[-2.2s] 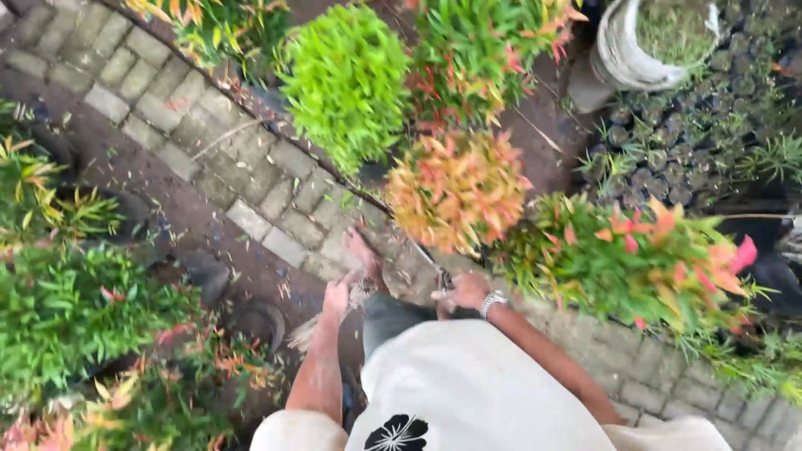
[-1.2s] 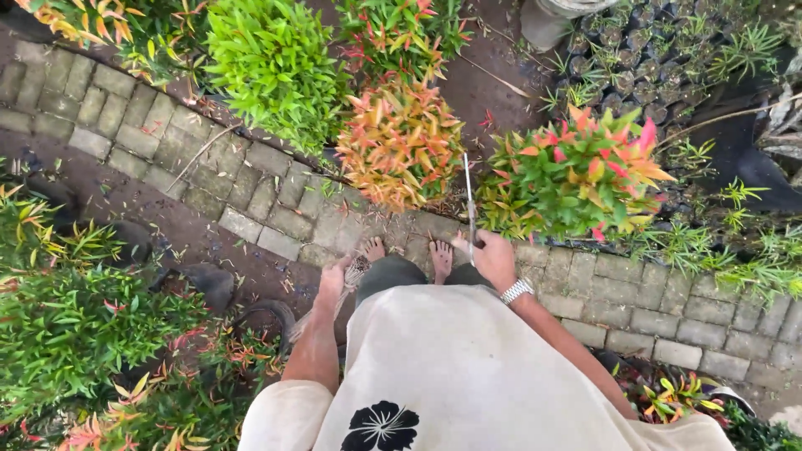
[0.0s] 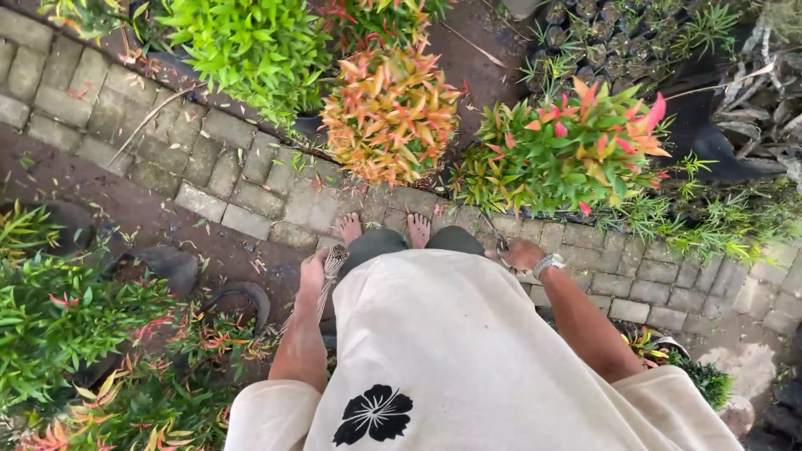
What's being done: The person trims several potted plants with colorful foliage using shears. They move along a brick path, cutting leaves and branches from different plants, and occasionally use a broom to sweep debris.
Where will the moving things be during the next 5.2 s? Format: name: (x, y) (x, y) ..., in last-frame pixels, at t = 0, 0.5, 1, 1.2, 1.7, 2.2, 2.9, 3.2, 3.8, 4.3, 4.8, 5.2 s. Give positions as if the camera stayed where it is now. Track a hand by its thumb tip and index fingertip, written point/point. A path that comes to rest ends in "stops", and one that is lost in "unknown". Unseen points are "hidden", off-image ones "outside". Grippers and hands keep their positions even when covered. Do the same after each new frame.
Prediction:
metal garden shears: (499, 239) (510, 246) (473, 181) (476, 170) (466, 147) (382, 138) (178, 198) (116, 211) (26, 170) outside outside outside
stick hand broom: (320, 294) (340, 287) (337, 294) (338, 297) (337, 304) (309, 300) (239, 342) (253, 344) (210, 308) (188, 300) (119, 303) (144, 258)
left hand: (333, 249)/(332, 255) (379, 241)/(368, 247) (377, 244)/(368, 253) (376, 243)/(368, 250) (382, 243)/(370, 245) (330, 240)/(305, 237) (220, 291)/(231, 297) (221, 300)/(238, 303) (170, 274)/(181, 274) (133, 272)/(153, 264) (59, 285)/(91, 278) (109, 290)/(134, 276)
right hand: (487, 254)/(508, 266) (496, 243)/(511, 262) (476, 210)/(481, 218) (473, 199)/(491, 209) (453, 191)/(474, 198) (380, 183)/(403, 191) (213, 237)/(242, 229) (162, 245)/(185, 231) (84, 191)/(80, 154) outside outside outside

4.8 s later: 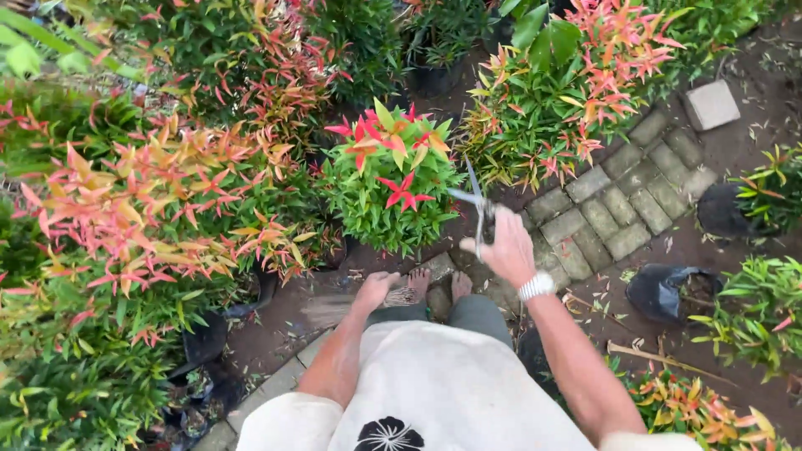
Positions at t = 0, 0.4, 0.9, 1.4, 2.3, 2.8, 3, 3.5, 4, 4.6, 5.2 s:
metal garden shears: (482, 208) (434, 151) (465, 181) (364, 216) (326, 255) (324, 219) (324, 229) (349, 288) (379, 298) (401, 265) (358, 261)
stick hand broom: (357, 303) (377, 351) (399, 368) (350, 369) (288, 388) (265, 413) (261, 405) (275, 381) (289, 394) (361, 368) (367, 366)
left hand: (398, 276)/(394, 283) (369, 313)/(374, 317) (383, 336)/(392, 342) (337, 336)/(344, 340) (309, 339)/(315, 347) (294, 360)/(298, 367) (294, 352)/(298, 359) (306, 338)/(314, 345) (315, 347)/(323, 355) (370, 341)/(377, 345) (373, 337)/(381, 339)
right hand: (456, 244)/(489, 218) (447, 185)/(450, 161) (460, 231)/(460, 216) (382, 256)/(352, 248) (331, 268)/(323, 292) (324, 219)/(320, 246) (318, 247)/(326, 264) (345, 314)/(370, 322) (377, 314)/(398, 330) (390, 261)/(403, 267) (356, 255)/(362, 280)

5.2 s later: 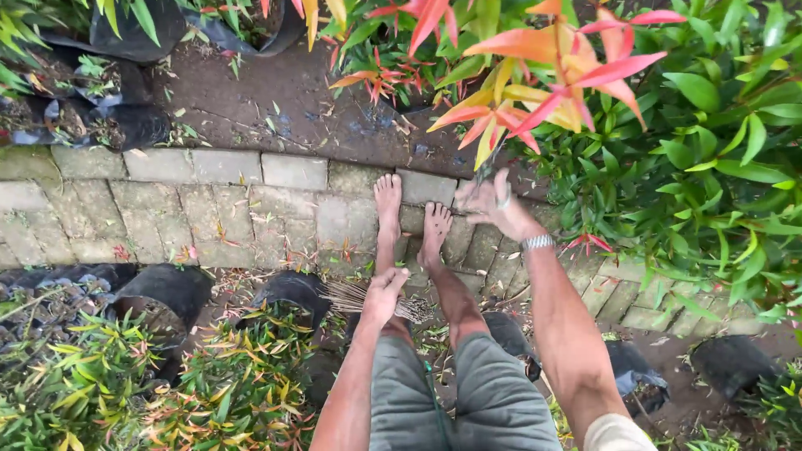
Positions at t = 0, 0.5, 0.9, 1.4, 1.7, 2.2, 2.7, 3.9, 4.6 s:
metal garden shears: (486, 169) (478, 186) (484, 212) (494, 257) (645, 372) outside outside (338, 384) hidden
stick hand broom: (373, 301) (367, 307) (366, 291) (362, 333) (345, 360) (367, 395) (365, 436) (139, 343) (40, 263)
left hand: (408, 274)/(413, 280) (406, 275)/(410, 285) (391, 262)/(397, 268) (403, 292)/(400, 308) (416, 315)/(410, 308) (426, 347)/(418, 336) (427, 379)/(415, 361) (215, 281)/(226, 273) (115, 189)/(141, 202)
right hand: (505, 167)/(458, 191) (476, 171)/(459, 202) (476, 145)/(468, 153) (473, 317)/(486, 319) (596, 426)/(594, 420) outside outside outside unknown

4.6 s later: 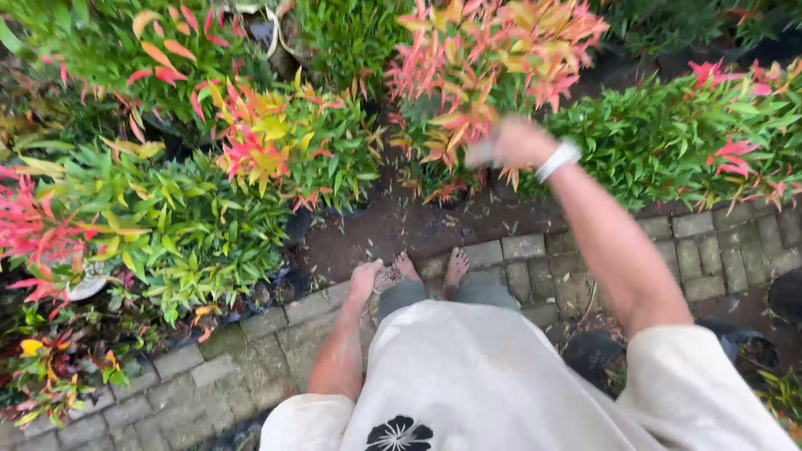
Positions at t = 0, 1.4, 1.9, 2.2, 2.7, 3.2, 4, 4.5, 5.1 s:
metal garden shears: (482, 148) (484, 217) (501, 220) (508, 234) (523, 268) (533, 277) (567, 225) (549, 84) (585, 121)
stick hand broom: (371, 294) (353, 307) (356, 290) (357, 290) (376, 292) (469, 202) stops
left hand: (382, 261)/(386, 269) (381, 277)/(382, 285) (383, 259)/(385, 267) (395, 256)/(399, 267) (411, 255)/(405, 260) (452, 238)/(416, 220) (466, 86)/(457, 88) (522, 27)/(516, 42) (564, 46)/(559, 38)
right hand: (480, 160)/(488, 151) (474, 257)/(489, 245) (483, 257)/(505, 258) (492, 271)/(513, 274) (514, 302)/(535, 306) (522, 307)/(543, 314) (541, 249)/(557, 260) (526, 89)/(533, 105) (530, 140)/(573, 145)

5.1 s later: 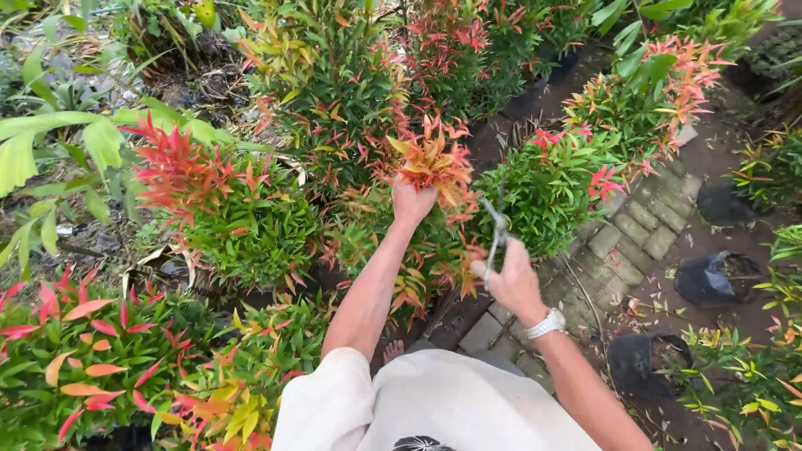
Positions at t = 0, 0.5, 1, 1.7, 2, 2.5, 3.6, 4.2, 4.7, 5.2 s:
metal garden shears: (499, 225) (495, 213) (489, 210) (495, 199) (548, 177) (511, 271) (475, 286) (455, 171) (400, 169) (387, 157)
left hand: (444, 176)/(435, 172) (459, 201)/(446, 198) (458, 229)/(447, 229) (454, 241)/(445, 233) (438, 193)/(436, 194) (242, 214)/(254, 209) (376, 219)/(378, 221) (409, 221)/(416, 207) (423, 220)/(420, 213) (388, 214)/(383, 200)
right hand: (470, 263)/(503, 244) (476, 258)/(495, 259) (508, 257)/(524, 218) (543, 210)/(553, 197) (550, 244)/(570, 231) (501, 304)/(514, 299) (493, 325)/(484, 317) (495, 210)/(491, 139) (443, 181)/(447, 150) (418, 209)/(437, 184)

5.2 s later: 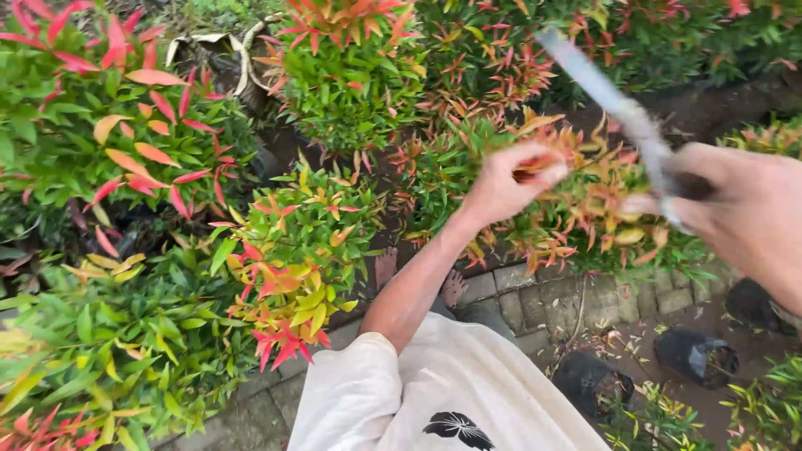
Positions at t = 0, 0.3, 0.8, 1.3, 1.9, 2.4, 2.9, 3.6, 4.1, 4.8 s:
metal garden shears: (633, 123) (701, 200) (609, 288) (559, 299) (413, 395) (474, 365) (474, 364) outside outside outside
stick hand broom: hidden hidden hidden hidden (459, 298) (452, 254) (461, 265) (428, 421) outside outside
left hand: (555, 178)/(556, 156) (362, 70)/(373, 65) (484, 185)/(480, 172) (564, 334)/(539, 293) (420, 382)/(426, 381) (480, 355)/(489, 360) (478, 355)/(480, 352) outside outside outside
right hand: (628, 211)/(668, 193) (653, 258)/(655, 260) (585, 309)/(583, 332) (553, 343)/(561, 335) (472, 350)/(470, 333) (467, 256)/(456, 240) (471, 273)/(478, 269) outside outside outside

